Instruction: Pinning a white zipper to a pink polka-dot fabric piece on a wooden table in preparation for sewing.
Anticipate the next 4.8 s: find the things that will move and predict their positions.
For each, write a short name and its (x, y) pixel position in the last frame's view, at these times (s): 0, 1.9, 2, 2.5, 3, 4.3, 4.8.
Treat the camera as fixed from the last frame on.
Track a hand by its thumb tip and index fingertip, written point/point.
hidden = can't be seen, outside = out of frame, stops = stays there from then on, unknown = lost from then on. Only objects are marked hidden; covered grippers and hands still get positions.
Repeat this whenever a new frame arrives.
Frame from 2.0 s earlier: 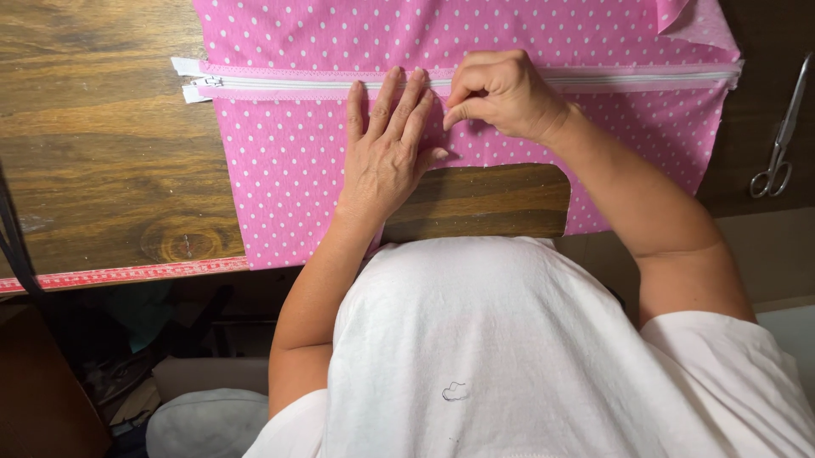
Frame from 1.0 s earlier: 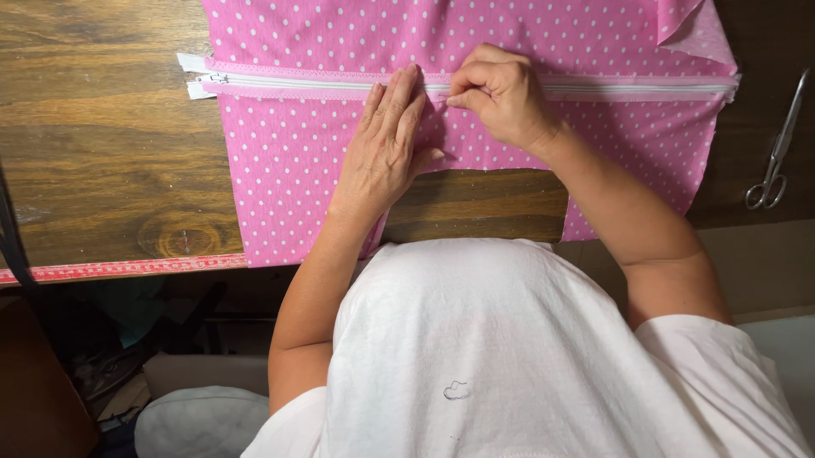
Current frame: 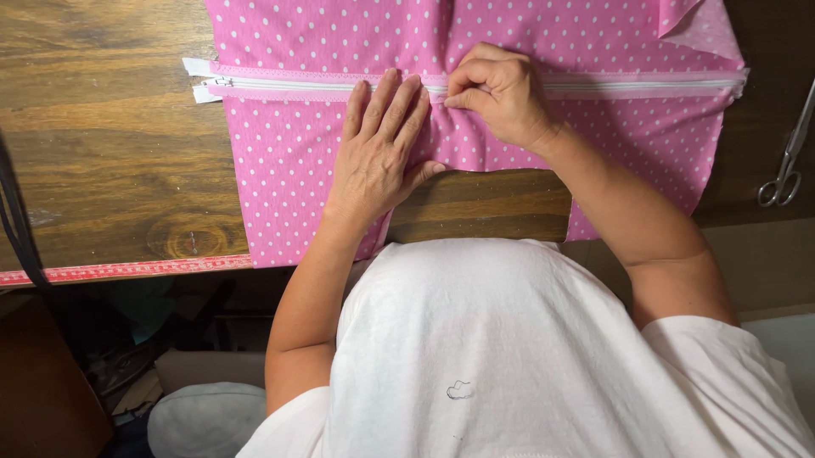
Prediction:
small-headed sewing pin: hidden hidden hidden (350, 85) (348, 96) (355, 113) (346, 105)
left hand: (451, 163)/(428, 93) (320, 91)/(316, 78) (316, 91)/(314, 80) (330, 110)/(316, 91) (366, 150)/(332, 99) (374, 150)/(331, 97) (374, 153)/(320, 99)

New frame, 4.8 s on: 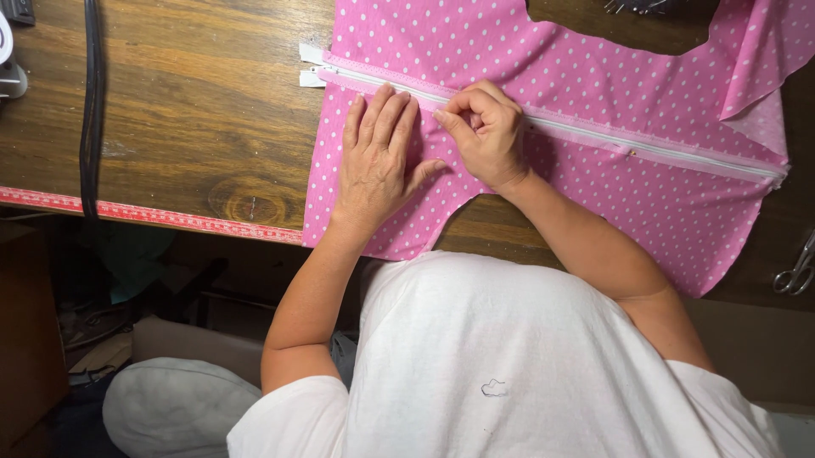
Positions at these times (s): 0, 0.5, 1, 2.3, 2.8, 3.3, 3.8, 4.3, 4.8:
left hand: (449, 162)/(413, 102) (445, 147)/(417, 112) (447, 142)/(423, 106) (427, 152)/(396, 89) (452, 193)/(437, 107) (396, 203)/(330, 142) (413, 163)/(363, 91) (404, 144)/(352, 87) (344, 75)/(315, 48)
right hand: (436, 109)/(449, 117) (442, 116)/(452, 124) (448, 126)/(451, 120) (474, 167)/(486, 105) (479, 187)/(490, 107) (483, 189)/(492, 110) (483, 188)/(493, 111) (479, 191)/(491, 113) (384, 177)/(392, 104)

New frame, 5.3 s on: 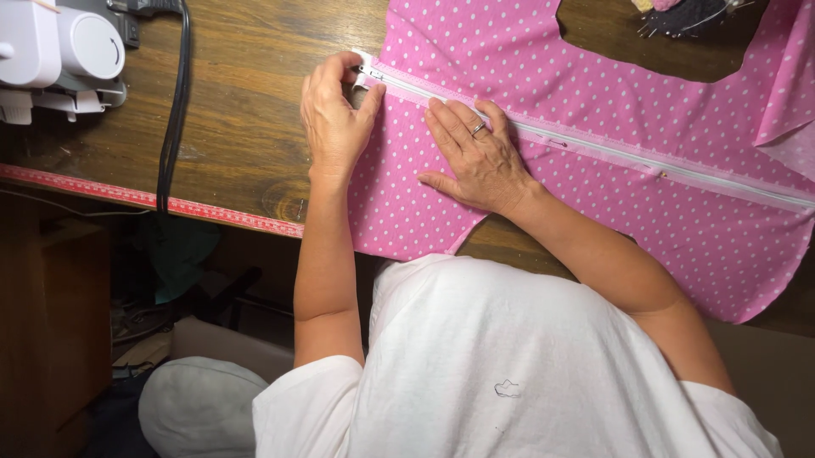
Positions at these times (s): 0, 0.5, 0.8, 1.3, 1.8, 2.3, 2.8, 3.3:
pink polka-dot fabric piece: (579, 148) (582, 142) (574, 147) (571, 129) (573, 133) (579, 140) (570, 146) (572, 146)
left hand: (380, 85)/(360, 65) (378, 82)/(357, 65) (372, 77)/(354, 60) (367, 72)/(367, 65) (368, 72)/(354, 54) (363, 68)/(351, 55) (367, 106)/(340, 76) (383, 95)/(370, 77)
right hand: (414, 175)/(427, 112) (418, 174)/(428, 112) (420, 161)/(424, 113) (373, 72)/(376, 61) (389, 56)/(395, 59) (513, 99)/(520, 121) (465, 133)/(450, 119) (454, 119)/(438, 115)

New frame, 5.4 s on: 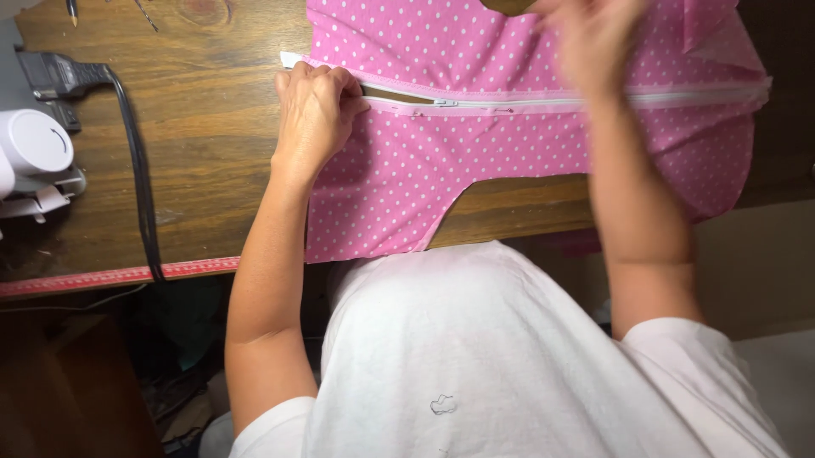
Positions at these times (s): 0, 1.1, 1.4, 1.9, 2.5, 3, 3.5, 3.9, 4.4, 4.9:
dark-headed sewing pin: hidden (373, 111) (367, 111) (365, 109) (358, 117) (360, 114) (362, 119) (357, 127) (339, 113) (340, 107)
left hand: (362, 102)/(352, 99) (345, 115)/(344, 107) (344, 112)/(340, 115) (347, 112)/(343, 115) (354, 111)/(347, 120) (341, 112)/(344, 114) (351, 111)/(355, 121) (349, 118)/(356, 120) (320, 112)/(318, 91) (317, 114)/(309, 77)
right hand: outside (377, 105)/(392, 111) (372, 103)/(389, 108) (370, 104)/(386, 107) (356, 110)/(378, 115) (363, 110)/(378, 114) (363, 113)/(376, 114) (353, 122)/(379, 107) (341, 113)/(342, 102) (342, 107)/(344, 105)

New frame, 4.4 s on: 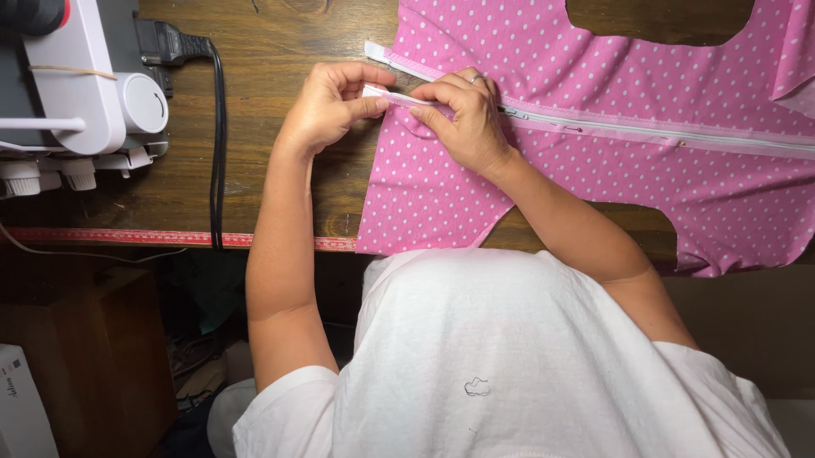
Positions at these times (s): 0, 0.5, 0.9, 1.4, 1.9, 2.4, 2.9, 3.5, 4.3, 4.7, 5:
pink polka-dot fabric piece: (590, 132) (588, 134) (589, 132) (589, 133) (596, 132) (600, 126) (591, 127) (580, 132) (581, 124) (581, 119) (582, 117)
dark-headed sewing pin: (407, 108) (407, 102) (406, 104) (408, 101) (420, 103) (433, 106) stops
left hand: (393, 105)/(394, 85) (391, 106)/(387, 70) (396, 101)/(399, 96) (394, 92)/(398, 93) (381, 100)/(378, 95) (399, 96)/(389, 56) (385, 99)/(387, 75) (387, 101)/(388, 79) (379, 95)/(377, 78) (380, 96)/(378, 81) (375, 98)/(374, 85)

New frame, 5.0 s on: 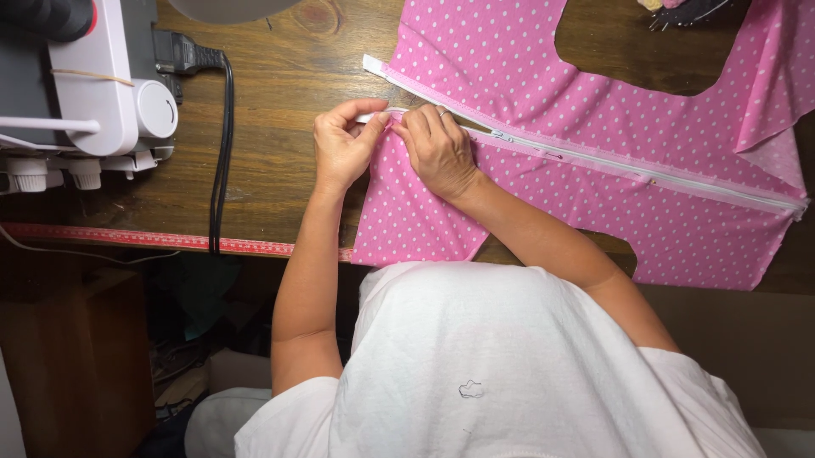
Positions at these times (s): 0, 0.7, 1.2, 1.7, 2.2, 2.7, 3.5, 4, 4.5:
white zipper: (576, 155) (572, 158) (569, 155) (567, 157) (574, 157) (592, 151) (588, 155) stops
left hand: (380, 117)/(381, 104) (381, 110)/(368, 98) (381, 111)/(365, 98) (383, 110)/(371, 101) (388, 113)/(376, 99) (394, 116)/(359, 82) (392, 127)/(363, 93) (389, 112)/(375, 95) (378, 115)/(364, 93)
right hand: (392, 126)/(407, 129) (403, 121)/(414, 129) (403, 124)/(409, 128) (404, 125)/(409, 128) (404, 129)/(423, 124) (629, 162)/(665, 129) (672, 197)/(697, 166) (669, 191)/(698, 167) (525, 169)/(544, 133)

